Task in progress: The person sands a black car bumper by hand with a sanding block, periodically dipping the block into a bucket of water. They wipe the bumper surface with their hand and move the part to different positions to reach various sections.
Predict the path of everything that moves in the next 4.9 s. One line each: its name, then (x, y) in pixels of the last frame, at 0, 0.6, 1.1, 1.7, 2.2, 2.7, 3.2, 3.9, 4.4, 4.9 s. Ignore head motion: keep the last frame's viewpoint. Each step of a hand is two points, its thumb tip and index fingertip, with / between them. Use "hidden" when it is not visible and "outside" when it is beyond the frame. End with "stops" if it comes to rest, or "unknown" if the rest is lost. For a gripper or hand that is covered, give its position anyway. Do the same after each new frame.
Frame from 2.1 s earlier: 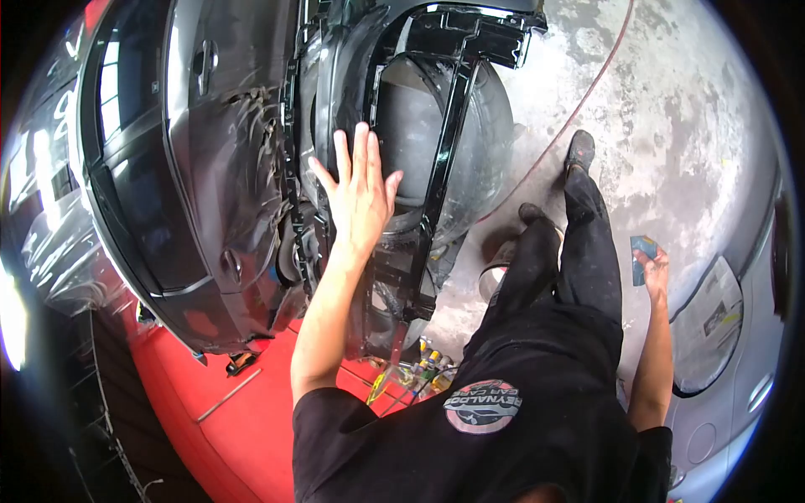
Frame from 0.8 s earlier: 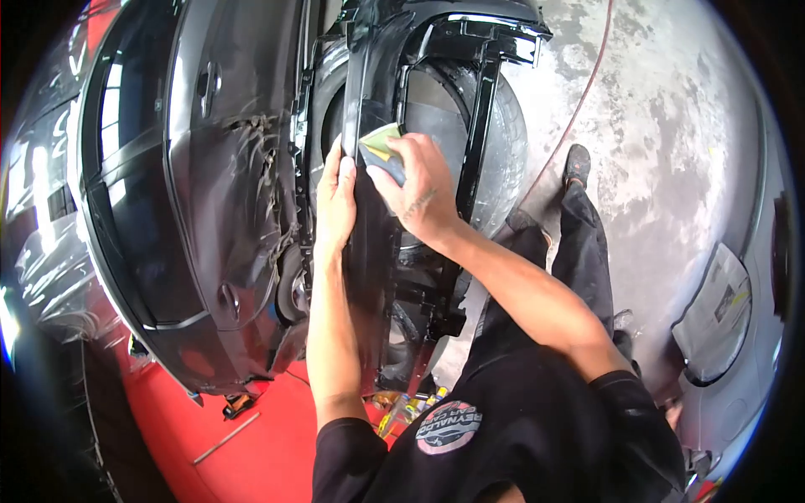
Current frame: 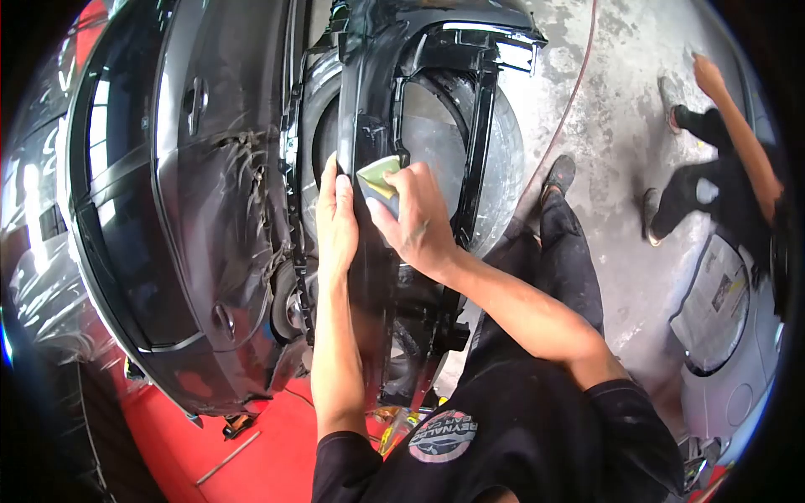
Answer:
yellow-green sanding block wrapped in grey-blue sandpaper: (381, 185) (380, 193) (379, 166) (379, 173) (377, 153) (380, 161) (380, 177) (381, 150) (529, 157) (559, 184)
right hand: (375, 191)/(387, 171) (371, 197)/(389, 176) (369, 181)/(389, 156) (370, 176)/(391, 156) (368, 157)/(390, 136) (371, 161)/(390, 140) (373, 179)/(392, 158) (372, 155)/(387, 133) (520, 145)/(532, 125) (552, 171)/(562, 154)

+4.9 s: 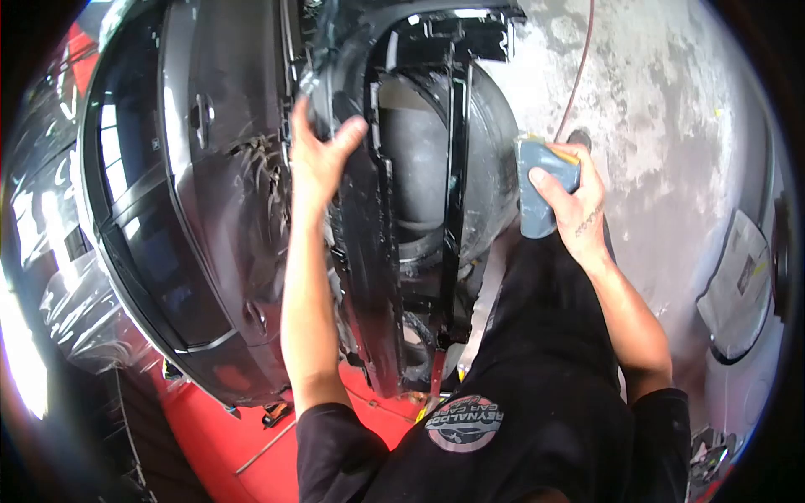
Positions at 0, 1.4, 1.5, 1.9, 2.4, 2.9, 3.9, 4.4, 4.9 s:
yellow-green sanding block wrapped in grey-blue sandpaper: (545, 182) (607, 239) (608, 236) (585, 233) (573, 272) (611, 181) (609, 52) (587, 70) (607, 54)
left hand: (366, 122)/(301, 95) (380, 151)/(316, 130) (381, 111)/(315, 92) (387, 207)/(327, 188) (396, 259)/(349, 236) (398, 123)/(350, 85) (367, 59)/(313, 38) (382, 82)/(334, 43) (408, 61)/(368, 23)
right hand: (535, 169)/(548, 147) (600, 222)/(611, 202) (604, 219)/(616, 201) (576, 218)/(590, 195) (559, 262)/(576, 232) (600, 160)/(608, 138) (590, 30)/(595, 26) (566, 51)/(576, 40) (591, 35)/(596, 28)

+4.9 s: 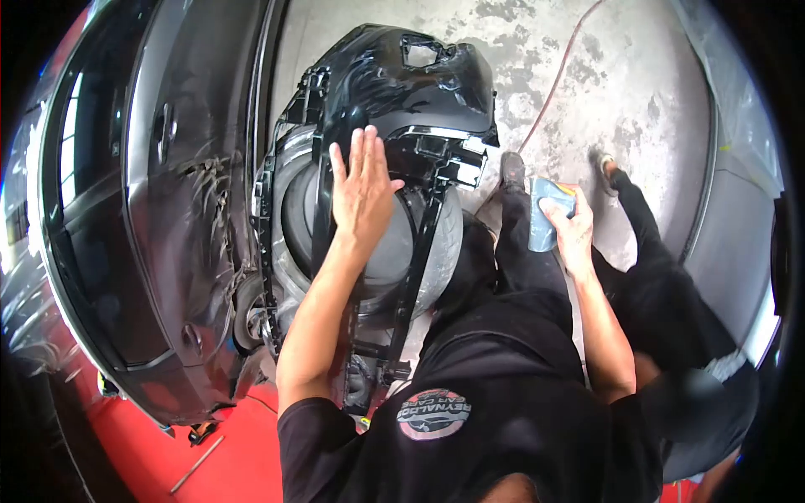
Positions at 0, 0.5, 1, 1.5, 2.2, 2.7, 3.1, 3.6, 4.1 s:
yellow-green sanding block wrapped in grey-blue sandpaper: (550, 211) (582, 157) (579, 146) (593, 134) (586, 119) (583, 111) (546, 103) (434, 98) (400, 85)
left hand: (399, 178)/(377, 136) (459, 154)/(428, 114) (427, 121)/(390, 93) (398, 106)/(362, 82) (407, 133)/(374, 102) (417, 114)/(394, 85) (410, 112)/(392, 85) (361, 123)/(322, 103) (354, 119)/(319, 114)
right hand: (544, 199)/(551, 185) (577, 145)/(579, 138) (572, 134)/(575, 126) (588, 120)/(590, 117) (581, 108)/(582, 104) (577, 100)/(578, 97) (538, 99)/(538, 88) (437, 108)/(434, 88) (397, 88)/(401, 75)

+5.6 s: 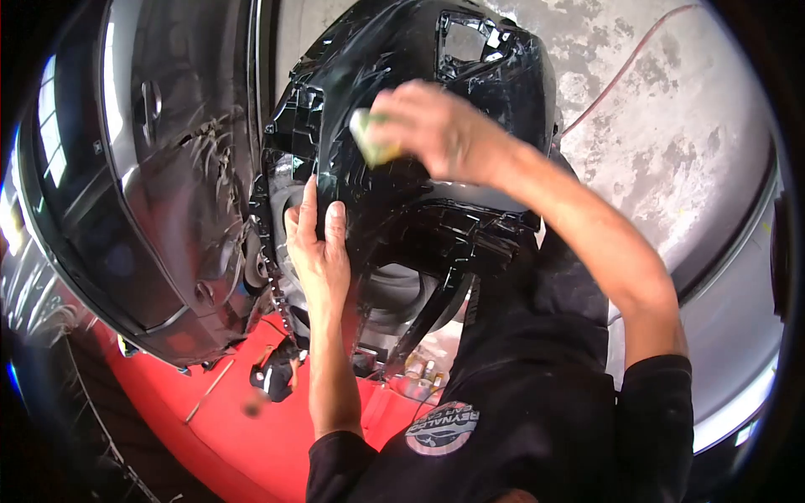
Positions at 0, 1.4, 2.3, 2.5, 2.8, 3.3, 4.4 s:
yellow-green sanding block wrapped in grey-blue sandpaper: (380, 133) (386, 112) (416, 132) (418, 113) (401, 118) (373, 158) (392, 169)
right hand: (406, 141)/(384, 134) (412, 117)/(389, 109) (438, 135)/(410, 128) (442, 120)/(414, 108) (431, 119)/(401, 113) (407, 157)/(372, 154) (408, 186)/(378, 187)

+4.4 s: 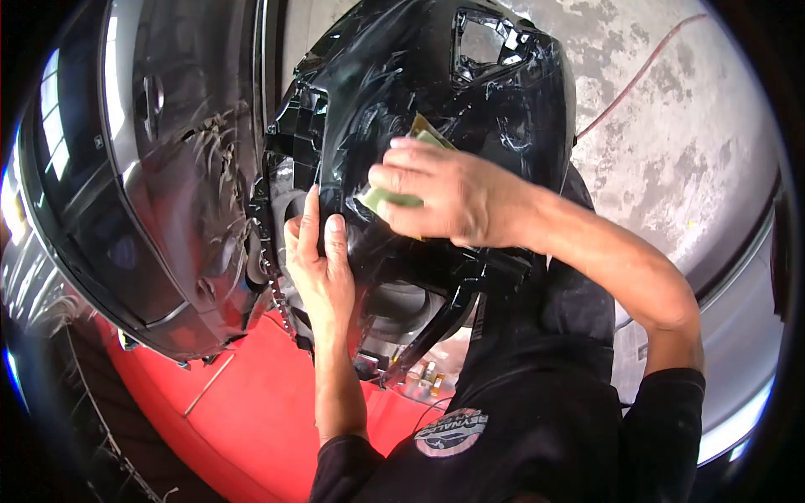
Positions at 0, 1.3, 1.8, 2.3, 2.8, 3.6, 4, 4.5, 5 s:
yellow-green sanding block wrapped in grey-blue sandpaper: (402, 184) (597, 128) (630, 136) (633, 131) (635, 127) (651, 141) (650, 145) (656, 151) (653, 151)
left hand: (333, 214)/(313, 184) (446, 265)/(403, 188) (468, 163)/(422, 98) (429, 164)/(375, 97) (475, 37)/outside (488, 24)/outside (459, 172)/(435, 92) (557, 138)/(529, 78) (584, 108)/(555, 57)
right hand: (420, 203)/(387, 205) (592, 126)/(594, 102) (623, 130)/(625, 111) unknown

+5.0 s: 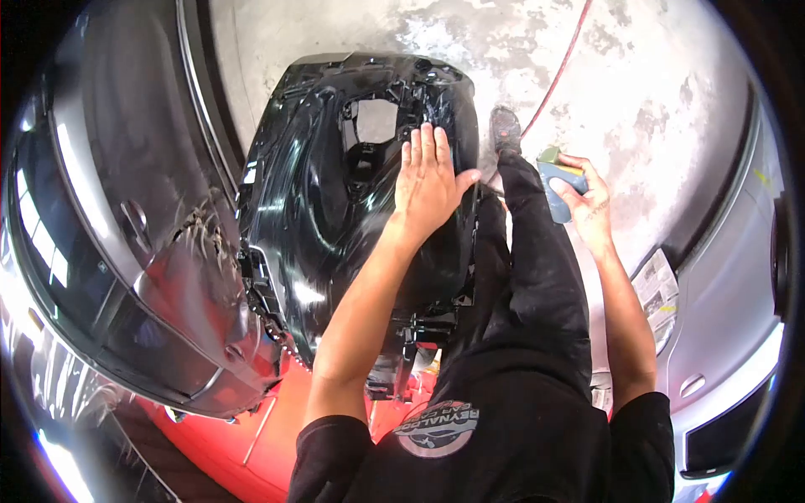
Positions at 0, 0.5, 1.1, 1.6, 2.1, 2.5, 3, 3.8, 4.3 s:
yellow-green sanding block wrapped in grey-blue sandpaper: (561, 184) (572, 188) (579, 197) (597, 241) (617, 282) (611, 228) (617, 218) (595, 213) (603, 211)
left hand: (476, 169)/(437, 124) (477, 140)/(458, 101) (483, 279)/(474, 227) (474, 278)/(452, 233) (481, 210)/(447, 168) (474, 279)/(457, 235) (460, 211)/(451, 172) (480, 210)/(472, 167) (483, 181)/(476, 141)
right hand: (554, 176)/(558, 153) (565, 181)/(572, 160) (573, 190)/(579, 166) (593, 236)/(603, 211) (613, 276)/(626, 256) (606, 220)/(614, 196) (612, 211)/(619, 188) (590, 206)/(597, 185) (599, 203)/(606, 185)

